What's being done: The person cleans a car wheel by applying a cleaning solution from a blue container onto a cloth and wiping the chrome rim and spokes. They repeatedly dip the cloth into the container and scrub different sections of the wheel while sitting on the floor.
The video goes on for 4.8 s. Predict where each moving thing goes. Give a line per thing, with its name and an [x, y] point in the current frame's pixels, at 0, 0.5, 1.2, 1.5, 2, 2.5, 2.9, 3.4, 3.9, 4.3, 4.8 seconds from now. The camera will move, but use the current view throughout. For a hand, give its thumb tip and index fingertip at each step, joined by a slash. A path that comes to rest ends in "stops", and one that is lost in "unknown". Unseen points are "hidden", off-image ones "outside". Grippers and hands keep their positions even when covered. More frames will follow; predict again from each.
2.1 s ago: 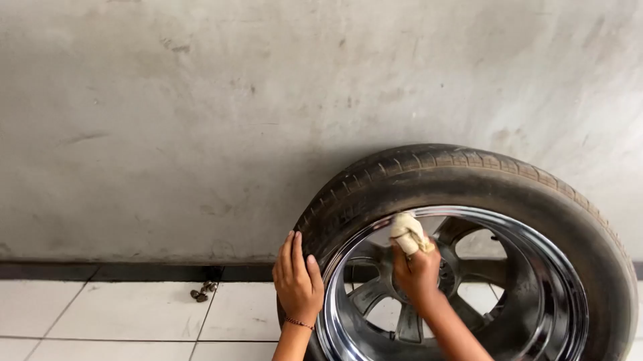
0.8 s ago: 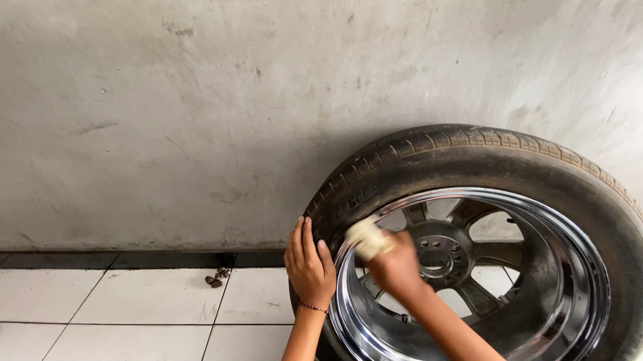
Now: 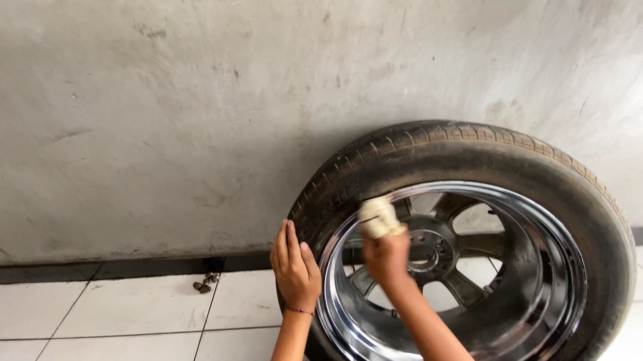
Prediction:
cream cloth-wrapped polishing applicator: [380, 218] [371, 261] [342, 296] [340, 276] [331, 300] [368, 309] [356, 259] [354, 259] [363, 284] [360, 278] [381, 310]
right hand: [366, 231]/[362, 227] [364, 270]/[367, 286] [351, 313]/[339, 306] [350, 295]/[342, 291] [348, 313]/[344, 306] [359, 317]/[361, 321] [348, 273]/[351, 284] [348, 275]/[354, 288] [358, 297]/[361, 300] [355, 283]/[358, 288] [382, 329]/[383, 326]

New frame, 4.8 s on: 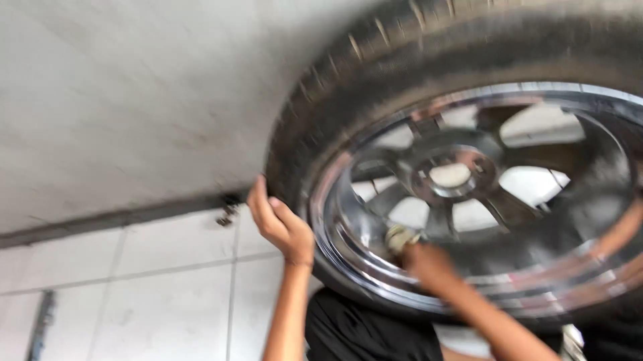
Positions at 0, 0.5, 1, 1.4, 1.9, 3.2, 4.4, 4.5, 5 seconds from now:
cream cloth-wrapped polishing applicator: [402, 239] [370, 214] [372, 179] [376, 173] [390, 154] [382, 170] [390, 150] [377, 167] [399, 230]
left hand: [273, 197]/[260, 177] [283, 203]/[270, 182] [288, 197]/[274, 175] [283, 199]/[269, 176] [283, 199]/[268, 177] [300, 185]/[285, 165] [299, 192]/[282, 172] [300, 191]/[283, 170] [296, 195]/[282, 175]
right hand: [404, 259]/[405, 255] [362, 225]/[373, 236] [363, 194]/[366, 187] [360, 182]/[357, 195] [367, 163]/[362, 174] [370, 181]/[365, 193] [378, 151]/[375, 176] [369, 185]/[372, 201] [419, 232]/[402, 238]

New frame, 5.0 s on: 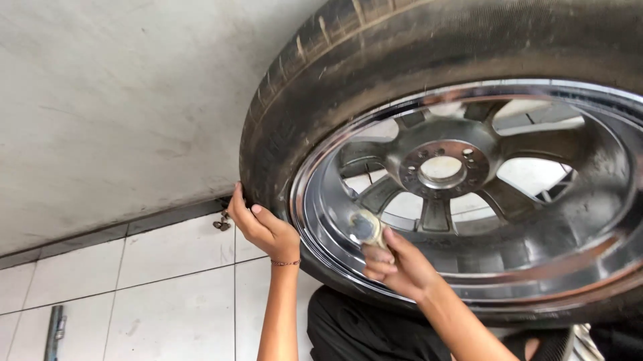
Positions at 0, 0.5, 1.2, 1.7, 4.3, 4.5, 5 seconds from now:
cream cloth-wrapped polishing applicator: [366, 229] [395, 262] [347, 163] [349, 181] outside outside [565, 216]
right hand: [386, 229]/[370, 236] [422, 262]/[391, 266] [345, 170]/[345, 191] [345, 186]/[344, 196] outside outside [622, 210]/[544, 218]

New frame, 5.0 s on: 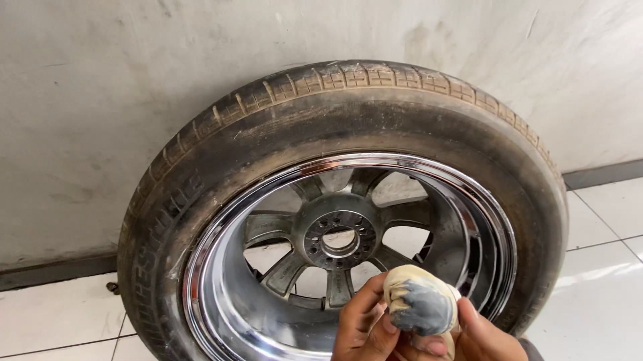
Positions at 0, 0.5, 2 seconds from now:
cream cloth-wrapped polishing applicator: [421, 302] [407, 317] [394, 320]
left hand: [393, 318]/[404, 275] [356, 345]/[347, 301] [389, 344]/[372, 328]
right hand: [466, 299]/[413, 301] [445, 334]/[401, 308] [422, 345]/[393, 311]

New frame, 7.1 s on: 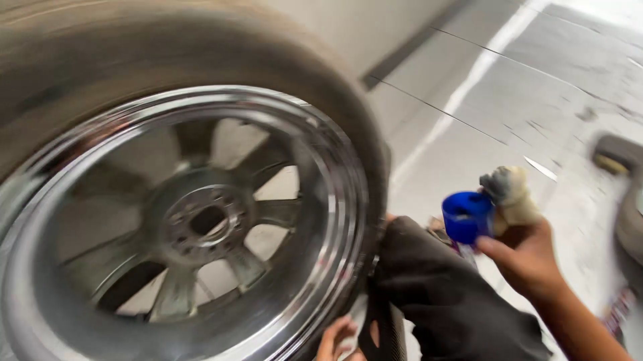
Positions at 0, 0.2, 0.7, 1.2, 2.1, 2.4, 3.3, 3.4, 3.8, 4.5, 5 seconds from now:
cream cloth-wrapped polishing applicator: [510, 197] [373, 235] [243, 322] outside [279, 323] [287, 286] outside outside outside [283, 312] [267, 357]
small blue plastic container: [467, 217] [337, 291] outside outside outside outside outside outside outside outside outside
left hand: [354, 343]/[342, 309] [351, 350]/[296, 276] outside outside outside outside outside outside outside outside outside
right hand: [476, 245]/[480, 197] [367, 319]/[345, 238] outside/[214, 355] outside outside/[270, 349] [312, 310]/[304, 305] outside outside outside [305, 317]/[298, 321] outside

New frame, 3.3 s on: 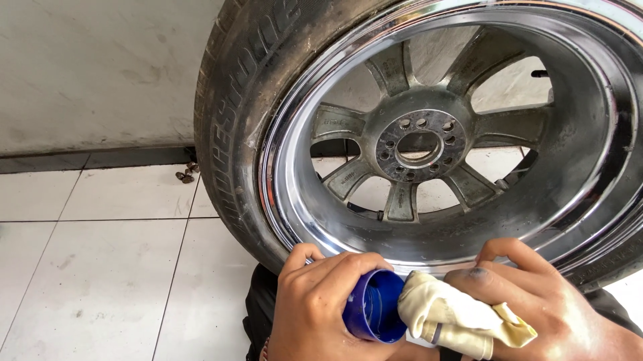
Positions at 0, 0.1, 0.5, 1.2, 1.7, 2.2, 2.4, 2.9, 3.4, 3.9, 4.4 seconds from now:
cream cloth-wrapped polishing applicator: [457, 317] [455, 315] [441, 316] [468, 271] [470, 296] [459, 329] [460, 333] [462, 282] [481, 247] [472, 246] [478, 306]
small blue plastic container: [377, 306] [375, 305] [339, 291] [384, 317] [403, 311] [387, 316] [384, 318] [318, 312] [368, 311] [394, 310] [404, 312]
left hand: [428, 347]/[380, 270] [416, 335]/[383, 271] [379, 315]/[352, 260] [422, 344]/[391, 276] [430, 352]/[408, 272] outside/[398, 287] outside/[398, 289] [357, 313]/[328, 265] [414, 334]/[382, 277] [432, 344]/[406, 281] [437, 357]/[418, 287]
right hand: [478, 354]/[454, 320] [472, 352]/[452, 319] [472, 352]/[455, 321] [498, 295]/[471, 289] [466, 336]/[448, 310] outside/[461, 334] outside/[459, 340] [459, 333]/[446, 298] [493, 269]/[465, 253] [481, 268]/[453, 259] [474, 351]/[458, 307]

